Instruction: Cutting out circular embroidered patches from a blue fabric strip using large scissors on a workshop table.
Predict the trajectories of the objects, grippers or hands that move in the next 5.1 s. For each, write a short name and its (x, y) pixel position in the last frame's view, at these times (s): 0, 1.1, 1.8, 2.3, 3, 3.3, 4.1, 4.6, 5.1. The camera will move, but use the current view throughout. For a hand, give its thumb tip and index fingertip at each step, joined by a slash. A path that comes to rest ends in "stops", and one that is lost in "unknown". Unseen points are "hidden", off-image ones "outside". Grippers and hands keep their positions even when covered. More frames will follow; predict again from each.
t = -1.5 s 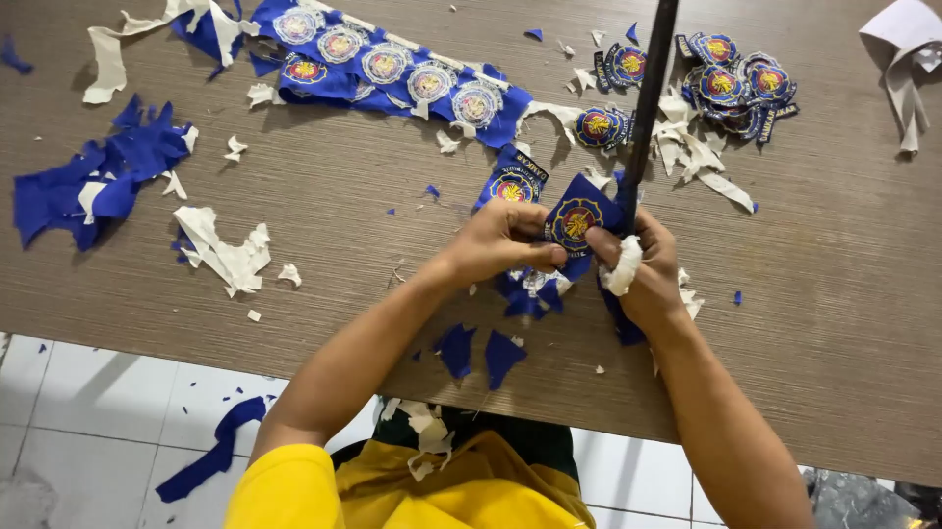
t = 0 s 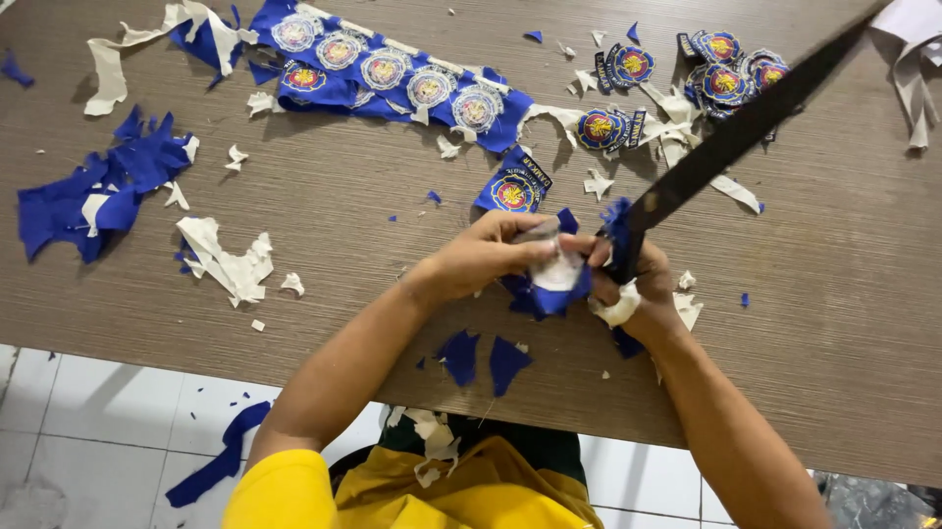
large black scissors: (670, 191) (685, 169) (695, 159) (680, 169) (556, 252) (554, 248) (550, 248) stops
embroidered patch on blue fabric: (556, 269) (568, 265) (556, 254) (530, 226) (465, 186) (456, 181) (456, 187) stops
left hand: (555, 252)/(567, 233) (575, 254)/(577, 219) (571, 252)/(573, 220) (559, 227)/(556, 202) (491, 177)/(464, 146) (479, 169)/(444, 119) (477, 177)/(448, 127) stops
right hand: (588, 275)/(598, 265) (596, 236)/(618, 230) (599, 238)/(619, 231) (589, 253)/(607, 252) (600, 323)/(582, 333) (596, 331)/(586, 333) (584, 326)/(590, 330) (581, 329)/(588, 330) (573, 324)/(591, 333)

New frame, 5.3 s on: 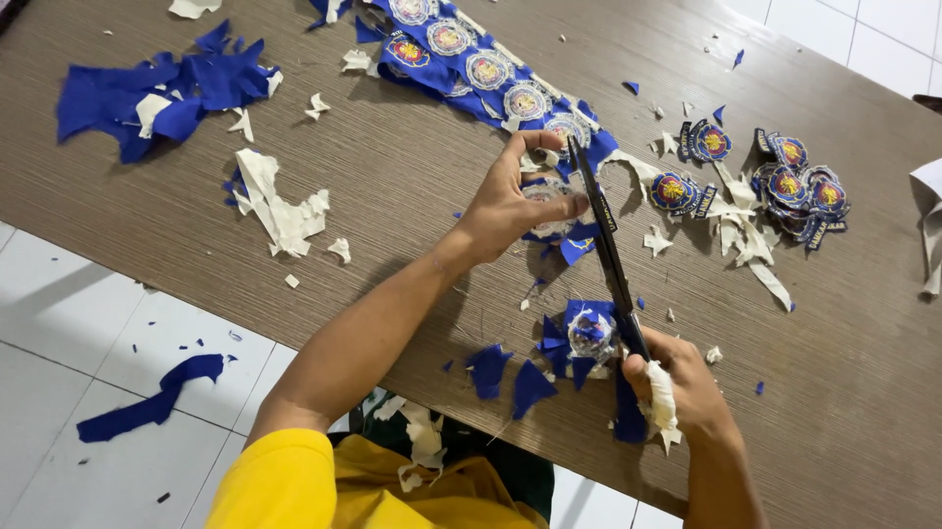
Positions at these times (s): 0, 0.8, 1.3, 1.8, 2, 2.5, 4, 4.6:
large black scissors: (617, 285) (612, 285) (624, 291) (619, 286) (620, 285) (649, 278) (771, 279) (746, 274)
embroidered patch on blue fabric: (552, 207) (549, 213) (562, 228) (561, 229) (560, 230) (570, 208) (568, 185) (572, 191)
left hand: (583, 202)/(561, 147) (571, 186)/(571, 178) (590, 201)/(587, 188) (589, 200)/(586, 194) (589, 199)/(584, 195) (591, 184)/(589, 171) (598, 194)/(597, 196) (597, 175)/(601, 203)
right hand: (625, 366)/(622, 378) (616, 359)/(612, 370) (621, 375)/(627, 381) (613, 372)/(619, 381) (607, 365)/(624, 382) (628, 329)/(633, 356) (686, 331)/(677, 284) (668, 334)/(667, 279)

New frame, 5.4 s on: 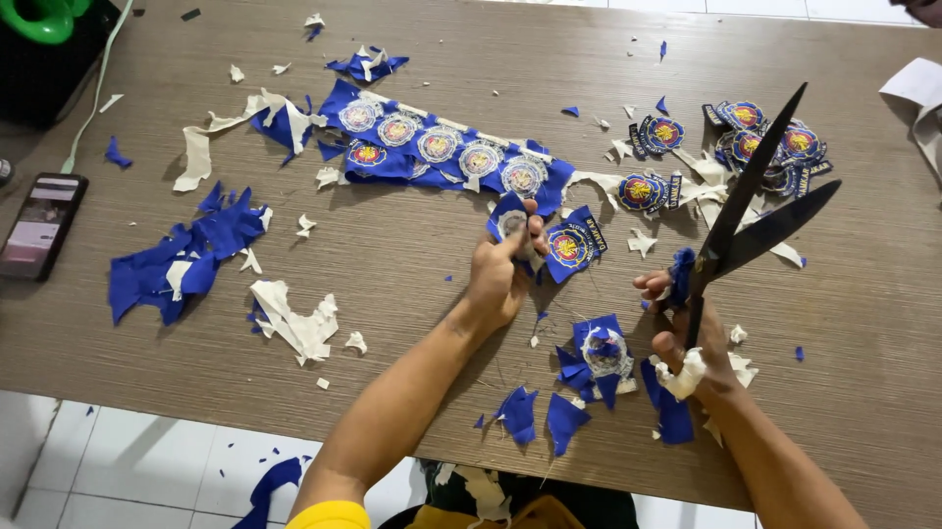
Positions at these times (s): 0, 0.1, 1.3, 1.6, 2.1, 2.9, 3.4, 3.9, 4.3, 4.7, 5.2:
large black scissors: (712, 257) (711, 258) (841, 261) (738, 327) (659, 407) (680, 414) (658, 415) (644, 423) (641, 412) (637, 402) (635, 397)
embroidered patch on blue fabric: (514, 228) (517, 236) (545, 238) (554, 269) (569, 281) (559, 254) (552, 221) (551, 248) (568, 267) stops
left hand: (520, 218)/(531, 206) (498, 211)/(532, 215) (554, 245)/(534, 230) (560, 261)/(555, 242) (575, 267)/(583, 247) (554, 266)/(572, 254) (569, 262)/(537, 230) (573, 272)/(570, 259) (593, 302)/(585, 284) (586, 298)/(577, 274) (588, 303)/(580, 276)
right hand: (658, 337)/(653, 283) (654, 338)/(653, 283) (753, 343)/(729, 280) (776, 440)/(702, 399) (674, 485)/(656, 502) (689, 488)/(660, 505) (670, 491)/(640, 508) (655, 499)/(635, 516) (644, 477)/(641, 500) (639, 466)/(645, 497) (638, 467)/(643, 496)

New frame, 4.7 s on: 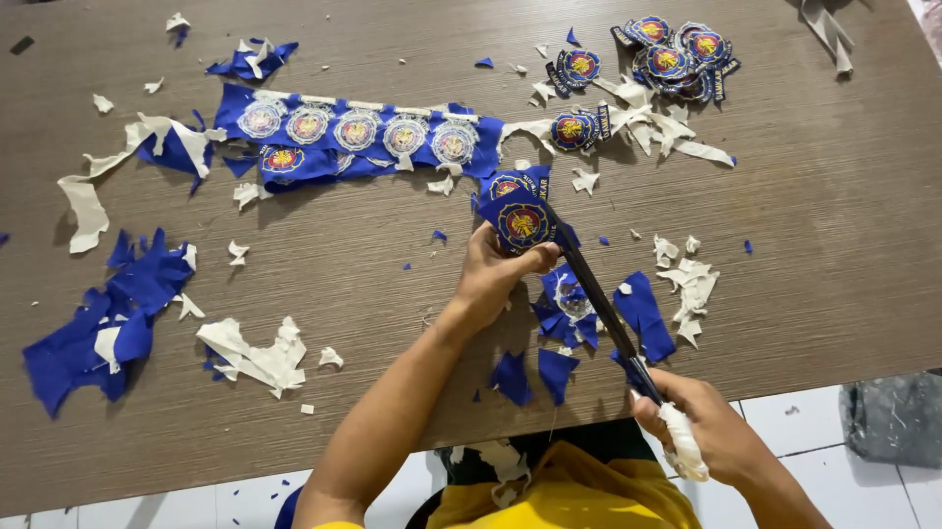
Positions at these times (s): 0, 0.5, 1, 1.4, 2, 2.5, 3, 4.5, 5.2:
embroidered patch on blue fabric: (523, 225) (524, 227) (522, 224) (525, 226) (522, 226) (521, 232) (537, 253) stops
left hand: (545, 249)/(531, 228) (548, 253)/(534, 229) (548, 252)/(535, 232) (547, 253)/(536, 236) (548, 250)/(534, 233) (535, 234)/(532, 220) (559, 253)/(552, 249) stops
right hand: (633, 394)/(645, 419) (633, 395)/(643, 419) (634, 393)/(651, 417) (631, 391)/(649, 419) (633, 394)/(655, 416) (635, 395)/(665, 417) (631, 383)/(631, 404) (623, 388)/(631, 412) (632, 391)/(633, 412)

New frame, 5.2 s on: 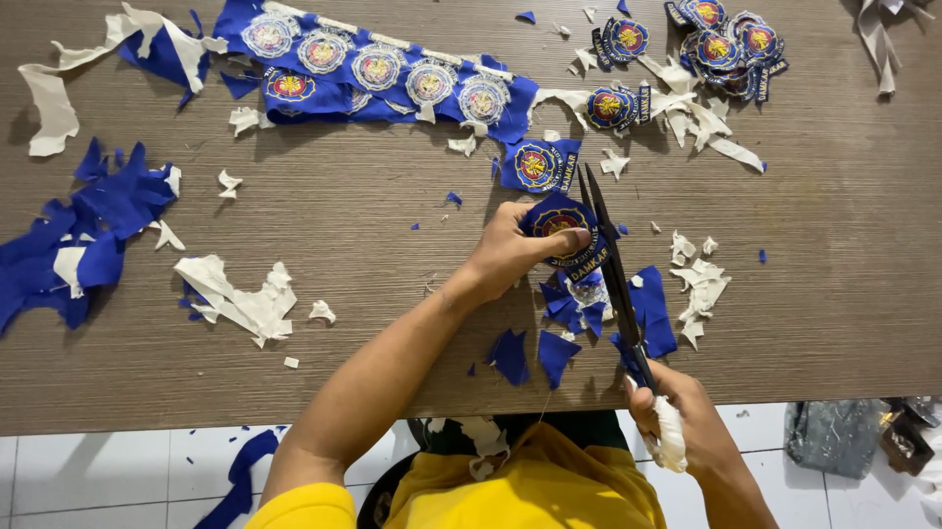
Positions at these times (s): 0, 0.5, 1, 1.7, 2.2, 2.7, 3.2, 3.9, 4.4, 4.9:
large black scissors: (624, 312) (627, 312) (653, 303) (640, 315) (643, 314) (629, 326) (625, 318) stops
embroidered patch on blue fabric: (561, 231) (559, 230) (562, 217) (567, 224) (565, 181) (561, 158) (608, 194) (611, 205) (620, 212) (620, 216)
left hand: (587, 236)/(581, 234) (582, 234)/(577, 234) (578, 218)/(570, 207) (575, 221)/(559, 152) (539, 182)/(529, 152) (555, 194)/(551, 180) (575, 221)/(563, 179) (582, 224)/(566, 186) (585, 230)/(570, 196) (585, 231)/(571, 198)
right hand: (636, 384)/(629, 404) (631, 385)/(642, 410) (658, 367)/(652, 398) (640, 372)/(651, 404) (652, 375)/(633, 399) (655, 402)/(627, 416) (641, 394)/(630, 413) (648, 397)/(637, 414) (649, 403)/(640, 415) (653, 408)/(637, 414)

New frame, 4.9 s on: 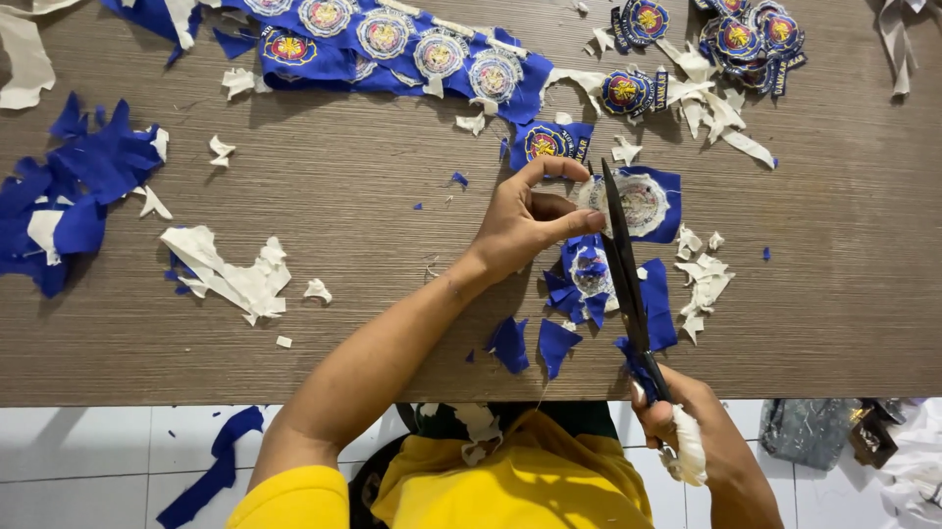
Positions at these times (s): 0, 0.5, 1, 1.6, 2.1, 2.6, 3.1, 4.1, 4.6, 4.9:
embroidered patch on blue fabric: (636, 204) (634, 202) (612, 194) (609, 198) (604, 199) (592, 228) (600, 239) (586, 232) (594, 253) (603, 257)
left hand: (599, 218)/(586, 183) (599, 219)/(592, 156) (604, 242)/(595, 222) (606, 241)/(607, 236) (605, 239)/(602, 248) (599, 245)/(598, 225) (608, 247)/(597, 253) (598, 231)/(600, 227) (610, 252)/(588, 267) (613, 251)/(605, 273)

